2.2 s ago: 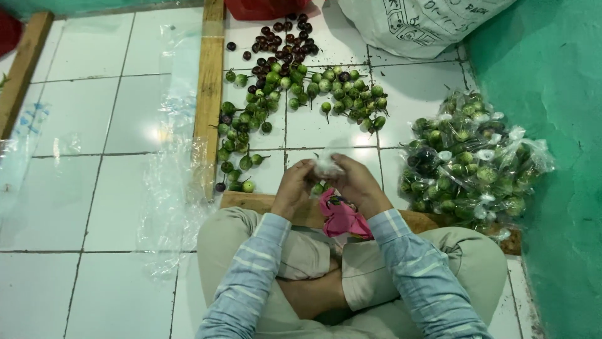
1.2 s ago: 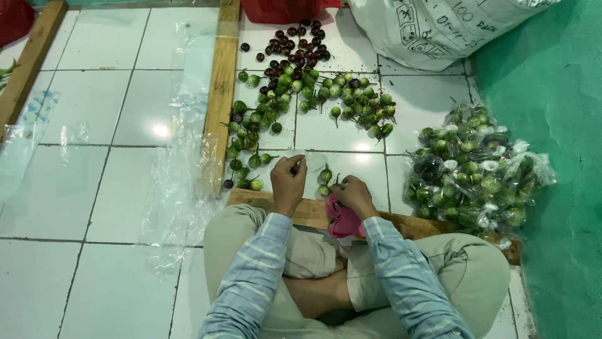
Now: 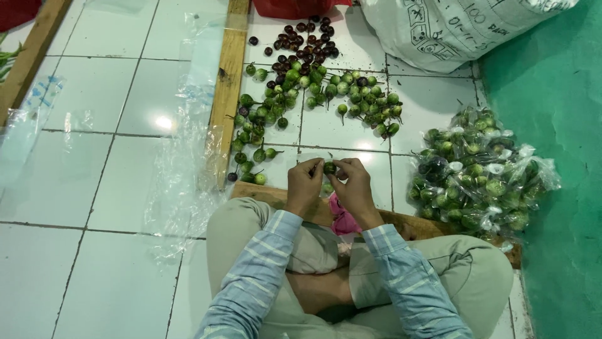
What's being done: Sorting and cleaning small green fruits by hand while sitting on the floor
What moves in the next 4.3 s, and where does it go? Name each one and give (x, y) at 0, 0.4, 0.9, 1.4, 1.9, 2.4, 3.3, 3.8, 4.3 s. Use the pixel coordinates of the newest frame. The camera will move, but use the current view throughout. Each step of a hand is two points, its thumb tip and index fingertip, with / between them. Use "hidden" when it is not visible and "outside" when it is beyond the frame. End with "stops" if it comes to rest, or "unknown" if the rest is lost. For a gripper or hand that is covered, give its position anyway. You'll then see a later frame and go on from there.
pale green round fruit: (327, 188) (327, 188) (327, 187) (349, 167) (326, 176) hidden hidden hidden hidden
round green fruit with stem: (331, 174) (331, 174) (331, 174) (331, 174) (331, 174) (331, 174) (351, 156) (316, 167) (319, 177)
left hand: (321, 162)/(323, 160) (308, 156)/(313, 156) (308, 158)/(312, 160) (308, 159)/(312, 161) (319, 165)/(322, 165) (308, 161)/(314, 162) (307, 160)/(311, 160) (310, 159)/(315, 160) (316, 170)/(312, 162)
right hand: (331, 175)/(333, 162) (340, 164)/(335, 160) (327, 196)/(325, 183) (354, 169)/(345, 163) (334, 170)/(332, 167) (344, 166)/(343, 158) (354, 154)/(348, 149) (325, 163)/(324, 154) (331, 165)/(328, 163)

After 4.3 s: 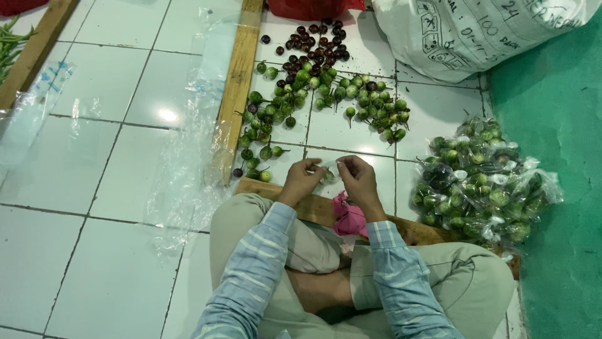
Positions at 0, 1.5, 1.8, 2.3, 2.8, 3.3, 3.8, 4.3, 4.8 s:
small clear plastic bag: (329, 172) (325, 169) (327, 181) (347, 192) (350, 236) (381, 242) (344, 237) (367, 172) (359, 189)
left hand: (324, 169)/(319, 161) (312, 166)/(320, 159) (323, 176)/(331, 165) (349, 184)/(366, 180) (352, 194)/(375, 189) (393, 230)/(400, 230) (381, 201)/(377, 215) (360, 167)/(363, 162) (367, 168)/(375, 163)
right hand: (340, 165)/(337, 163) (320, 199)/(316, 181) (319, 201)/(317, 202) (344, 186)/(353, 192) (367, 197)/(367, 200) (392, 212)/(399, 218) (399, 210)/(363, 181) (384, 172)/(382, 181) (368, 166)/(361, 162)

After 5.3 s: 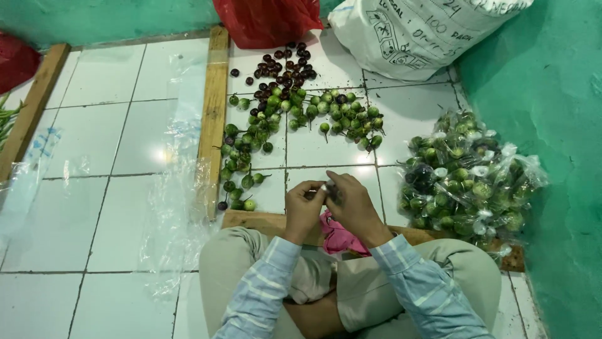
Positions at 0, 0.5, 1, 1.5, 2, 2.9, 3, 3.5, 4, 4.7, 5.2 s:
small clear plastic bag: (331, 193) (332, 194) (317, 195) (374, 176) (521, 164) (516, 165) stops
pink cloth: (340, 236) (340, 236) (340, 236) (340, 236) (340, 236) (340, 236) (340, 236) (327, 218) (321, 192) (334, 168) (331, 164)
larger green fruit with stem: (296, 100) (296, 100) (296, 100) (296, 100) (296, 100) (296, 100) (296, 100) (296, 100) (296, 100) (302, 98) (323, 165)
left hand: (322, 189)/(325, 185) (323, 185)/(324, 180) (309, 180)/(308, 178) (360, 162)/(369, 165) (515, 166)/(514, 155) (351, 207)/(349, 200) (323, 217)/(317, 209) (317, 211)/(313, 204) (303, 142)/(298, 133) (300, 96)/(301, 94) (320, 167)/(322, 160)
right hand: (329, 197)/(326, 171) (328, 191)/(333, 160) (319, 213)/(323, 176) (381, 185)/(386, 164) (521, 168)/(538, 164) (363, 202)/(367, 186) (342, 222)/(351, 208) (326, 224)/(324, 204) (315, 197)/(320, 176) (328, 172)/(335, 150) (323, 175)/(326, 149)

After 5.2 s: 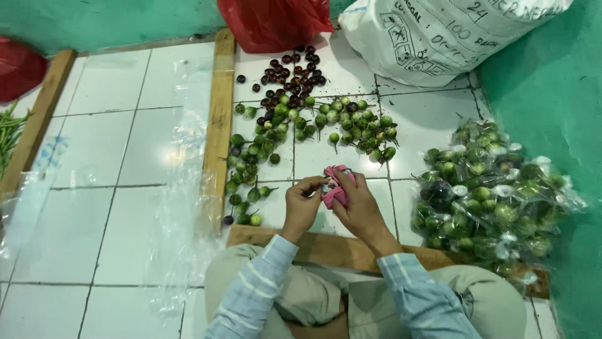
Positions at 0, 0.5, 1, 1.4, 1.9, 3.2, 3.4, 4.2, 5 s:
pink cloth: (337, 186) (347, 210) (340, 208) (343, 204) (346, 204) (334, 217) (344, 215) (323, 212) (329, 214)
larger green fruit with stem: (328, 186) (333, 205) (334, 208) (333, 205) (338, 210) (338, 224) (338, 226) hidden hidden
left hand: (325, 188)/(327, 181) (321, 206)/(321, 201) (332, 207)/(332, 202) (328, 209)/(328, 196) (335, 213)/(338, 205) (331, 217)/(332, 215) (340, 219)/(340, 217) (325, 208)/(326, 210) (322, 206)/(324, 197)
right hand: (328, 198)/(332, 170) (341, 208)/(347, 175) (338, 208)/(341, 205) (337, 213)/(352, 178) (346, 208)/(347, 208) (330, 216)/(332, 204) (344, 210)/(347, 212) (331, 220)/(324, 203) (334, 216)/(327, 203)

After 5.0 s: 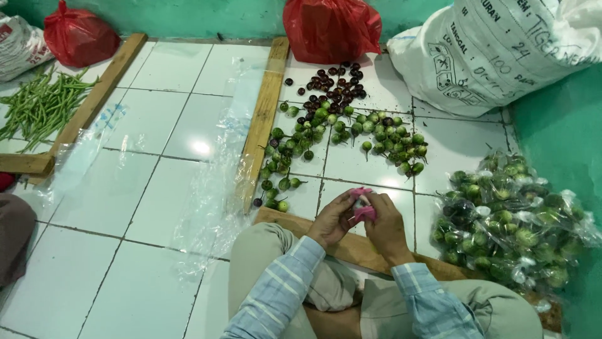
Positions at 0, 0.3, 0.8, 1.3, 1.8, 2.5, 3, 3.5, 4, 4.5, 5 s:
pink cloth: (361, 205) (362, 205) (357, 207) (360, 210) (370, 212) (359, 214) (378, 227) (380, 224) (388, 219) (401, 215) (393, 215)
larger green fruit with stem: hidden hidden hidden hidden hidden hidden (352, 230) (352, 238) (353, 238) (351, 247) (351, 247)
left hand: (354, 199)/(356, 192) (351, 197)/(352, 199) (356, 200)/(355, 197) (373, 224)/(367, 216) (359, 210)/(361, 212) (354, 202)/(354, 204) (356, 236)/(351, 229) (352, 243)/(346, 245) (350, 245)/(344, 245) (345, 225)/(333, 226) (333, 203)/(322, 202)
right hand: (365, 209)/(361, 195) (355, 222)/(370, 180) (366, 212)/(360, 194) (366, 218)/(361, 199) (355, 231)/(351, 208) (353, 233)/(361, 193) (376, 235)/(382, 219) (378, 236)/(384, 217) (384, 230)/(390, 209) (394, 226)/(401, 205) (389, 227)/(394, 205)

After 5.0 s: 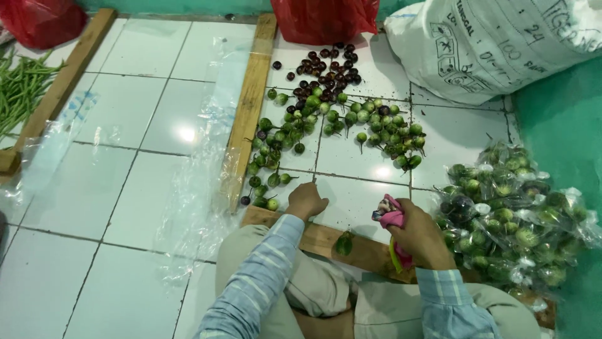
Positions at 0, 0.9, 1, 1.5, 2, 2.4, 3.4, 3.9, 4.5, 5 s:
pink cloth: (389, 215) (372, 210) (372, 208) (380, 201) (353, 206) (364, 197) (358, 206) (364, 208) (366, 200) (359, 207)
small green fruit with long stem: (285, 178) (301, 179) (303, 179) (312, 180) (343, 205) (347, 193) (342, 198) hidden hidden hidden
left hand: (325, 200)/(313, 198) (303, 184)/(296, 175) (295, 183)/(290, 175) (321, 185)/(318, 182) (349, 197)/(348, 203) (354, 199)/(354, 206) (355, 218)/(358, 206) (353, 210)/(353, 198) (356, 205)/(357, 203) (348, 198)/(346, 199)
right hand: (385, 228)/(391, 204) (372, 223)/(374, 198) (372, 222)/(374, 196) (373, 215)/(376, 184) (355, 212)/(353, 196) (370, 203)/(370, 183) (358, 206)/(355, 203) (366, 211)/(364, 189) (373, 208)/(379, 183) (361, 208)/(359, 198)

